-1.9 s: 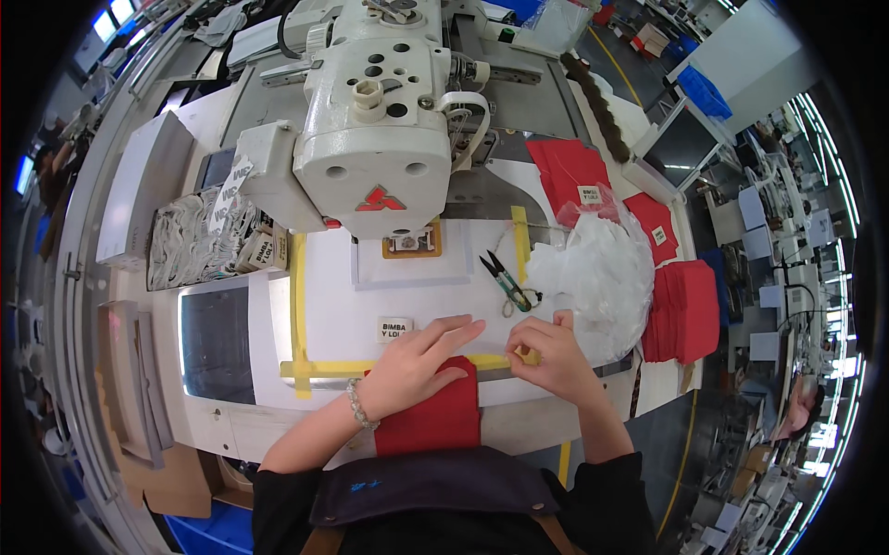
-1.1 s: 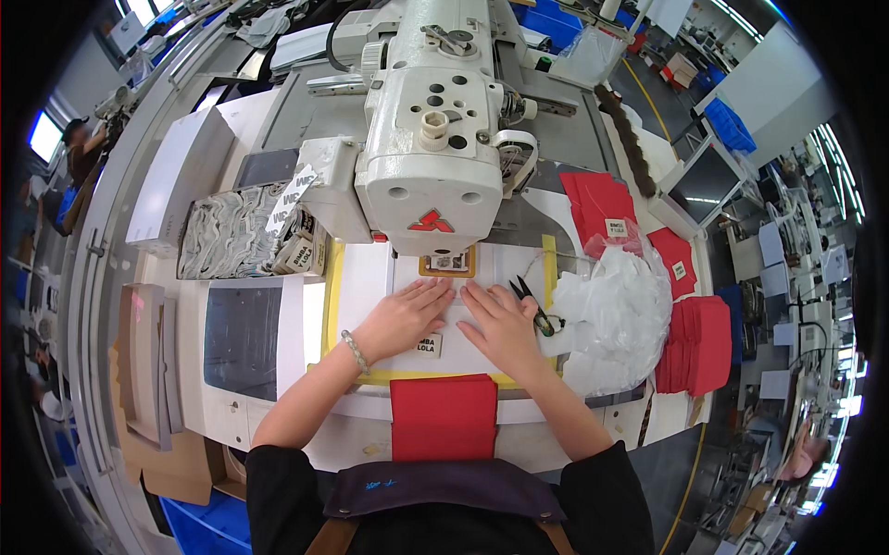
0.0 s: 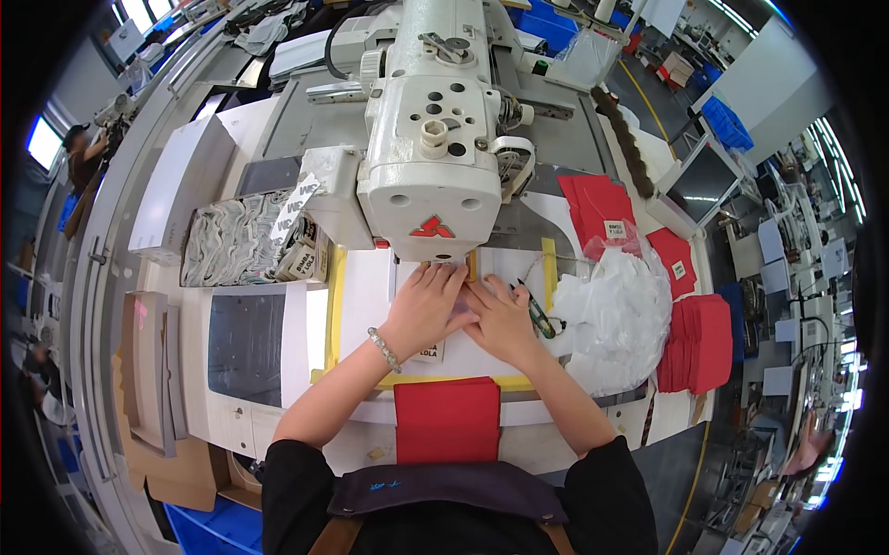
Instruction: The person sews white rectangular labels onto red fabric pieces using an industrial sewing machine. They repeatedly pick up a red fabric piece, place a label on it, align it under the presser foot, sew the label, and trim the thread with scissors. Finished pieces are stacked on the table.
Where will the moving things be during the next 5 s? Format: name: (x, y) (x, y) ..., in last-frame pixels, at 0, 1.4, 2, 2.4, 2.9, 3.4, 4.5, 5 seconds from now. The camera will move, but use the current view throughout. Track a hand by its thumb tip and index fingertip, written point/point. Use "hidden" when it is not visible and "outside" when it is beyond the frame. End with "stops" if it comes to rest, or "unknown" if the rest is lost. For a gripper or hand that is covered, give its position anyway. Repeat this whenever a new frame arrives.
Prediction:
red fabric piece: (447, 420) (465, 415) (517, 298) (492, 283) (448, 275) stops
left hand: (473, 317)/(463, 268) (471, 411)/(486, 401) (469, 336)/(482, 324) (444, 323)/(454, 311) (415, 299)/(416, 284) (409, 312)/(400, 294) (403, 311)/(397, 305) (405, 307)/(402, 295)
right hand: (465, 322)/(463, 289) (491, 443)/(486, 431) (539, 327)/(551, 280) (515, 303)/(530, 249) (484, 306)/(479, 289) (484, 303)/(477, 288) (505, 322)/(494, 304) (499, 312)/(491, 294)

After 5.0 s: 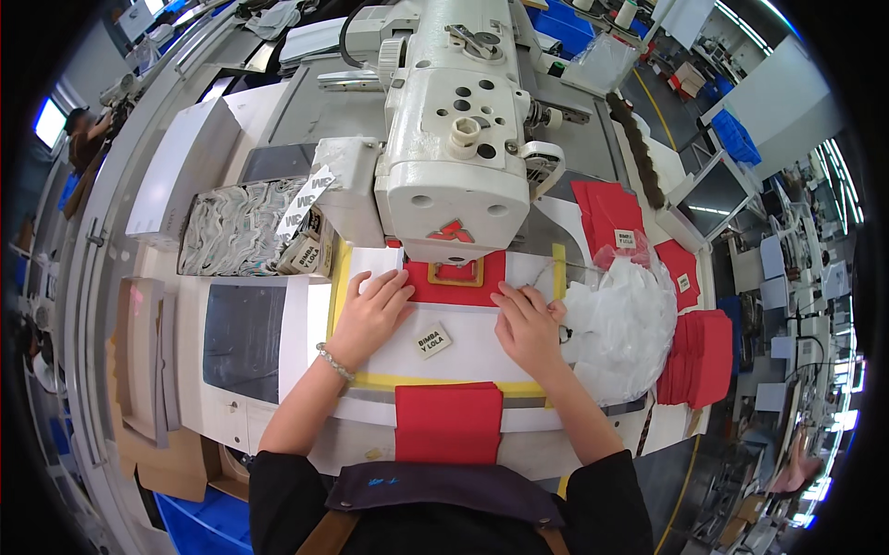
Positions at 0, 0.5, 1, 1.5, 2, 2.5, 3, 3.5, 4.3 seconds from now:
white rectangular label with black lettering: (432, 340) (432, 340) (432, 340) (432, 340) (432, 340) (437, 341) (436, 310) (453, 268) (458, 269)
left hand: (408, 306)/(407, 294) (408, 309)/(410, 295) (406, 310)/(408, 296) (405, 312)/(403, 303) (430, 351)/(424, 333) (432, 356)/(431, 342) (426, 312)/(426, 308) (442, 289)/(445, 275) (451, 314)/(450, 276)
right hand: (504, 315)/(498, 297) (506, 297)/(500, 278) (514, 307)/(506, 291) (511, 321)/(505, 311) (508, 319)/(504, 311) (453, 349)/(443, 331) (454, 324)/(446, 311) (472, 280)/(465, 271) (476, 291)/(472, 277)

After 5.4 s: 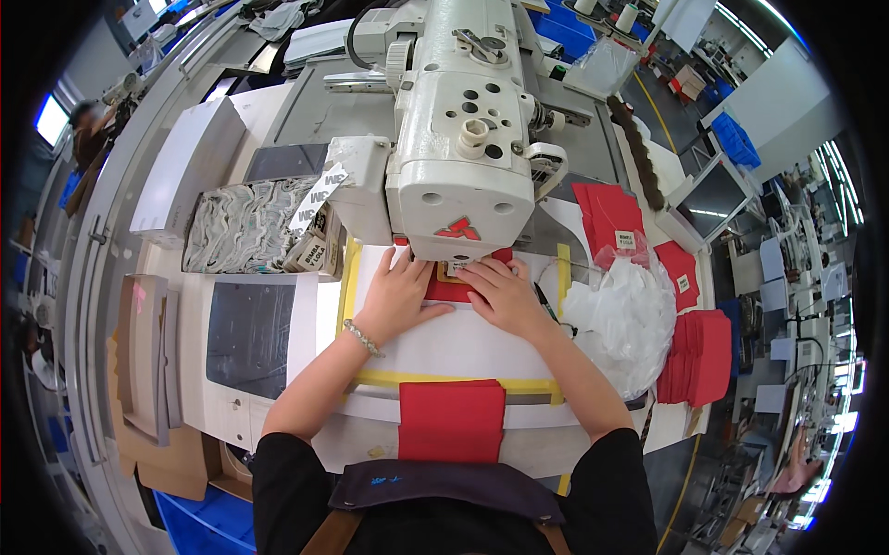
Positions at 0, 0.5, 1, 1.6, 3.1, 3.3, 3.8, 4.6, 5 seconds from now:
left hand: (449, 309)/(428, 254) (449, 310)/(430, 258) (442, 295)/(425, 249) (444, 293)/(426, 248) (424, 290)/(442, 274) (419, 285)/(430, 274) (416, 285)/(434, 272) (406, 270)/(421, 261) (408, 271)/(420, 259)
right hand: (472, 297)/(462, 274) (471, 298)/(460, 277) (469, 285)/(460, 264) (472, 285)/(464, 262) (453, 306)/(452, 286) (453, 306)/(452, 287) (448, 306)/(449, 290) (448, 300)/(447, 290) (469, 292)/(471, 283)

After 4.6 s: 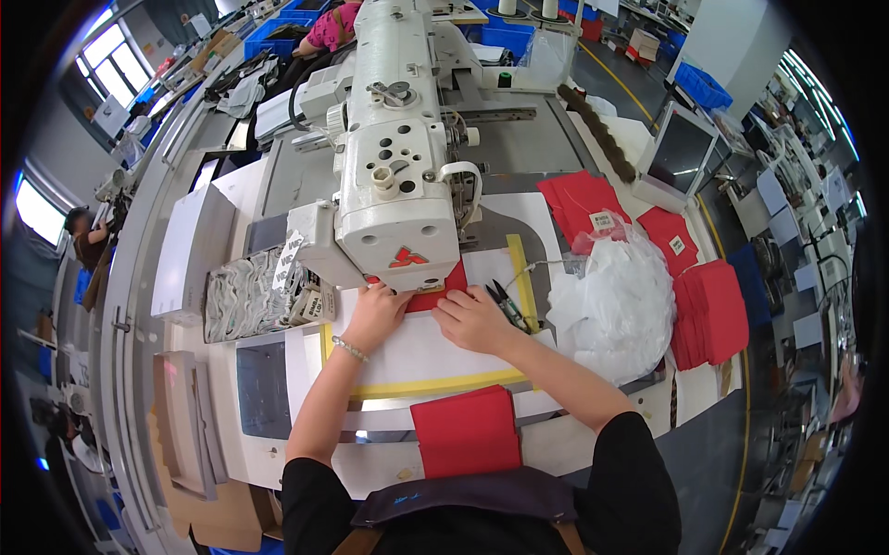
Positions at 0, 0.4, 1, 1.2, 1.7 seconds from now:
left hand: (403, 304)/(414, 293) (403, 304)/(412, 291) (410, 323)/(407, 303) (420, 327)/(415, 310) (420, 333)/(427, 319)
right hand: (444, 322)/(440, 313) (461, 311)/(461, 301) (496, 312)/(495, 310) (491, 308)/(488, 306) (498, 327)/(490, 323)

